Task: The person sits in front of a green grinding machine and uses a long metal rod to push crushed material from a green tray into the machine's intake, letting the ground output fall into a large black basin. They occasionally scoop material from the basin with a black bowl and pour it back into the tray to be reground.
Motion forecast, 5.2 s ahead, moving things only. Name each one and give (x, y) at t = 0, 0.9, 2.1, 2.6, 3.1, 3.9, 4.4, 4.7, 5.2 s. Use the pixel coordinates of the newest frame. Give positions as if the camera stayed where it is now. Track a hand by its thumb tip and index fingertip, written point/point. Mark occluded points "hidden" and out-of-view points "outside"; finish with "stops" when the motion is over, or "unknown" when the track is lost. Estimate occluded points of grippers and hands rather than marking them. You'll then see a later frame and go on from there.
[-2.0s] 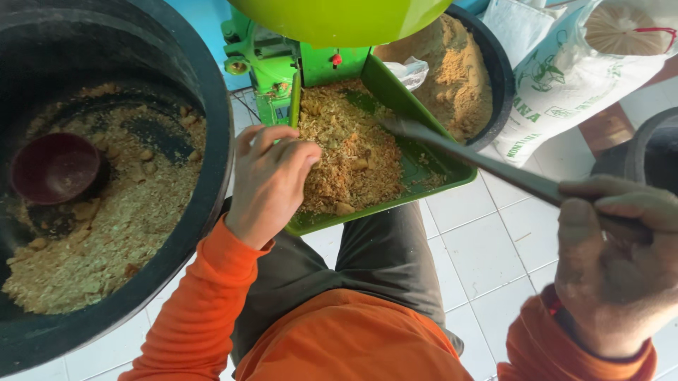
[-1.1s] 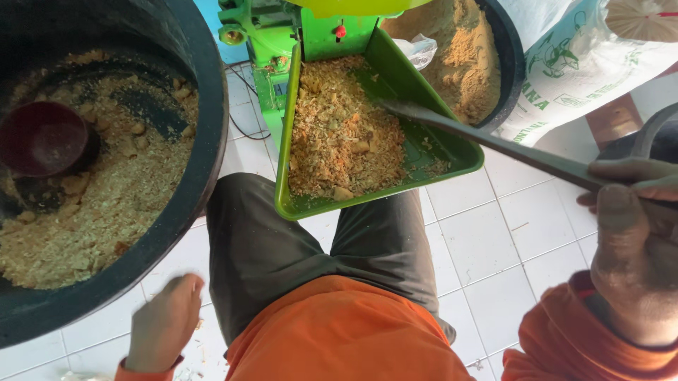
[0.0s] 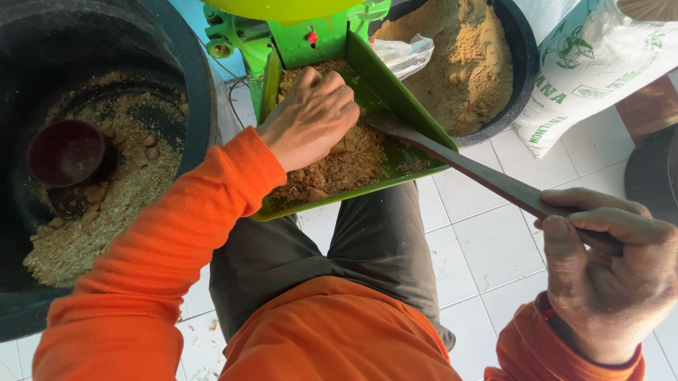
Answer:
long wooden spatula (pushing rod): (477, 173) (339, 98) (280, 140) (295, 127) (321, 127) (294, 126) (320, 131) (321, 117) (301, 134)
left hand: (334, 116)/(337, 118) (183, 348)/(180, 346) (240, 206)/(234, 187) (281, 162)/(276, 152) (278, 165)/(275, 145) stops
right hand: (555, 228)/(588, 233) (374, 136)/(382, 130) (325, 186)/(321, 164) (333, 170)/(337, 158) (350, 162)/(357, 150) (325, 144)/(333, 148) (346, 165)/(348, 161) (352, 155)/(356, 148) (335, 175)/(337, 166)

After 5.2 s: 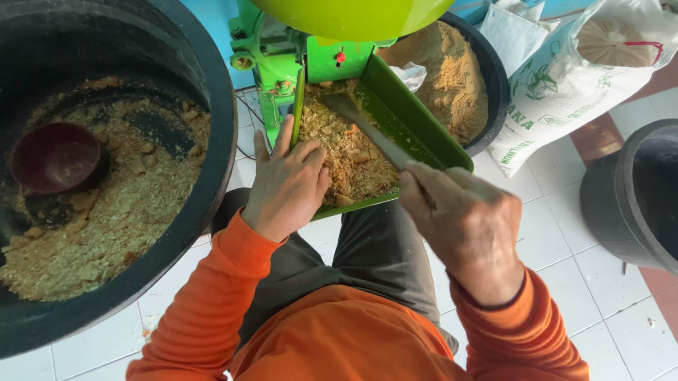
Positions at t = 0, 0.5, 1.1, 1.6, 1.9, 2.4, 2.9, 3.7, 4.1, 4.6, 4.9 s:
long wooden spatula (pushing rod): (377, 138) (412, 133) (414, 137) (451, 157) (440, 145) (381, 126) (402, 131) (370, 128) (361, 128) (373, 129) (349, 121)
left hand: (322, 172)/(320, 153) (322, 171)/(319, 151) (328, 170)/(327, 143) (313, 143)/(306, 144) (304, 155)/(302, 147) (323, 151)/(312, 131) (309, 124)/(310, 120) (318, 157)/(309, 152) (315, 159)/(305, 155) stops
right hand: (407, 174)/(408, 166) (452, 172)/(453, 161) (456, 174)/(460, 158) (497, 196)/(498, 181) (475, 166)/(476, 153) (409, 162)/(414, 152) (432, 165)/(434, 151) (411, 162)/(413, 148) (384, 165)/(391, 154) (403, 171)/(408, 164) (365, 154)/(368, 149)

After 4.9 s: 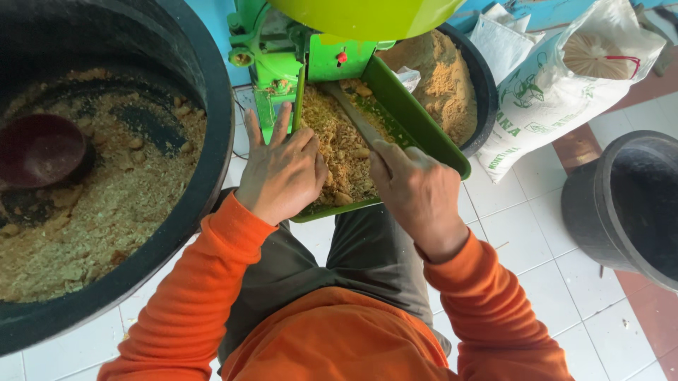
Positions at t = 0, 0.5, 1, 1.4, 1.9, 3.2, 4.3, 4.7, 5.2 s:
long wooden spatula (pushing rod): (358, 119) (396, 121) (391, 117) (388, 112) (480, 173) (477, 173) (373, 114) (392, 125) (464, 157)
left hand: (319, 159)/(308, 152) (320, 159)/(309, 147) (319, 160)/(307, 149) (320, 161)/(310, 147) (319, 160)/(312, 148) (316, 158)/(306, 152) (317, 164)/(304, 153) (316, 164)/(304, 154) (326, 160)/(328, 127)
right hand: (374, 153)/(377, 148) (419, 154)/(423, 139) (416, 153)/(420, 143) (407, 144)/(410, 133) (535, 205)/(533, 187) (538, 217)/(536, 195) (390, 139)/(393, 128) (427, 169)/(428, 155) (539, 200)/(533, 182)

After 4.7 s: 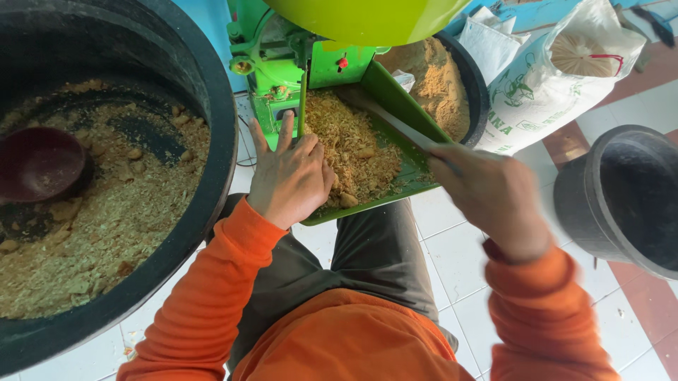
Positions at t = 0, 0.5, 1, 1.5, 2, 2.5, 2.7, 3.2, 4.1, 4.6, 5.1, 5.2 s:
long wooden spatula (pushing rod): (400, 127) (470, 156) (481, 186) (415, 142) (402, 135) (454, 155) (432, 136) (421, 136) (451, 163) (401, 120) (397, 120) (394, 119)
left hand: (326, 167)/(313, 158) (335, 163)/(335, 131) (344, 151)/(323, 151) (334, 171)/(339, 172) (328, 166)/(338, 163) (359, 176)/(355, 166) (347, 179)/(347, 177) (344, 177)/(344, 180) (340, 154)/(334, 150) (342, 177)/(340, 162) (337, 177)/(332, 165) (337, 179)/(330, 166)
right hand: (436, 168)/(435, 155) (545, 194)/(537, 177) (556, 222)/(550, 204) (447, 175)/(448, 165) (428, 170)/(427, 161) (499, 202)/(499, 186) (465, 173)/(466, 158) (448, 170)/(449, 160) (498, 193)/(503, 180) (414, 143)/(421, 137) (411, 149)/(418, 138) (405, 144)/(411, 134)

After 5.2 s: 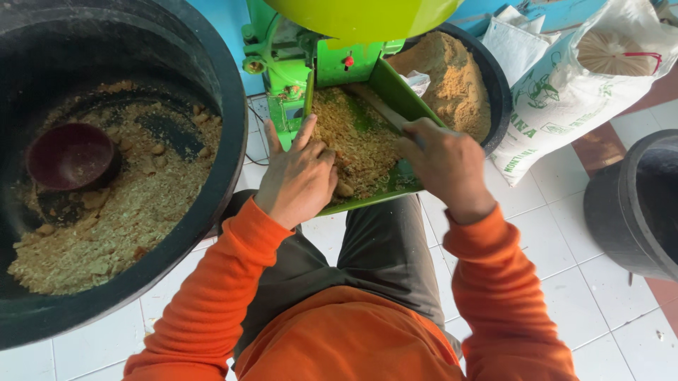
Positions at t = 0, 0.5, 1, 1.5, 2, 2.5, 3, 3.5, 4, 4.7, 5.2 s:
long wooden spatula (pushing rod): (388, 113) (377, 116) (374, 141) (378, 144) (424, 147) (383, 148) (444, 150) (430, 123) (443, 162) (390, 134) (421, 123)
left hand: (332, 172)/(327, 159) (327, 176)/(323, 158) (329, 166)/(315, 172) (310, 169)/(301, 177) (319, 124)/(314, 135) (323, 156)/(320, 158) (342, 164)/(346, 162) (346, 150)/(346, 153) (331, 139)/(331, 138) (326, 154)/(325, 151) (343, 173)/(339, 169)
right hand: (398, 138)/(405, 128) (397, 148)/(405, 141) (406, 171)/(413, 160) (402, 183)/(407, 173) (478, 201)/(482, 189) (411, 189)/(417, 179) (483, 192)/(489, 181) (456, 152)/(462, 140) (491, 191)/(494, 176) (415, 175)/(418, 164) (463, 157)/(465, 142)

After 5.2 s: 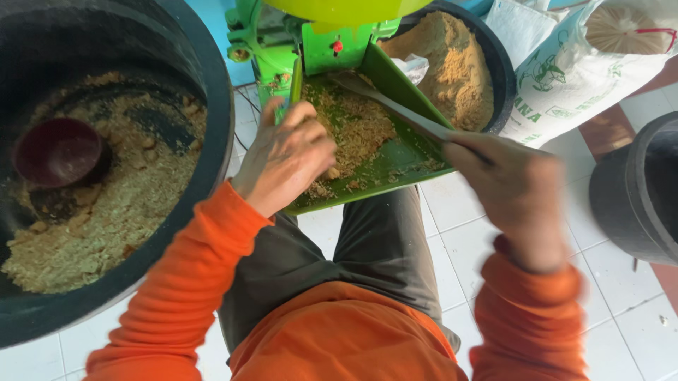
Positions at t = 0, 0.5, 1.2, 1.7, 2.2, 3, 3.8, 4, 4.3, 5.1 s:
long wooden spatula (pushing rod): (407, 114) (459, 155) (478, 102) (432, 121) (423, 79) (244, 59) (212, 43) (214, 44) (221, 44) (201, 53)
left hand: (327, 169)/(324, 164) (385, 159)/(393, 123) (316, 117)/(328, 91) (298, 113)/(297, 84) (378, 104)/(356, 76) (288, 81)/(279, 69) (259, 69)/(247, 67) (260, 74)/(250, 69) (269, 74)/(259, 70) (261, 70)/(258, 77)
right hand: (452, 151)/(455, 134) (505, 169)/(523, 160) (652, 135)/(583, 146) (534, 113)/(508, 140) (527, 87)/(514, 108) (369, 128)/(380, 143) (300, 164)/(284, 176) (303, 151)/(289, 147) (302, 152)/(276, 146) (357, 148)/(343, 160)

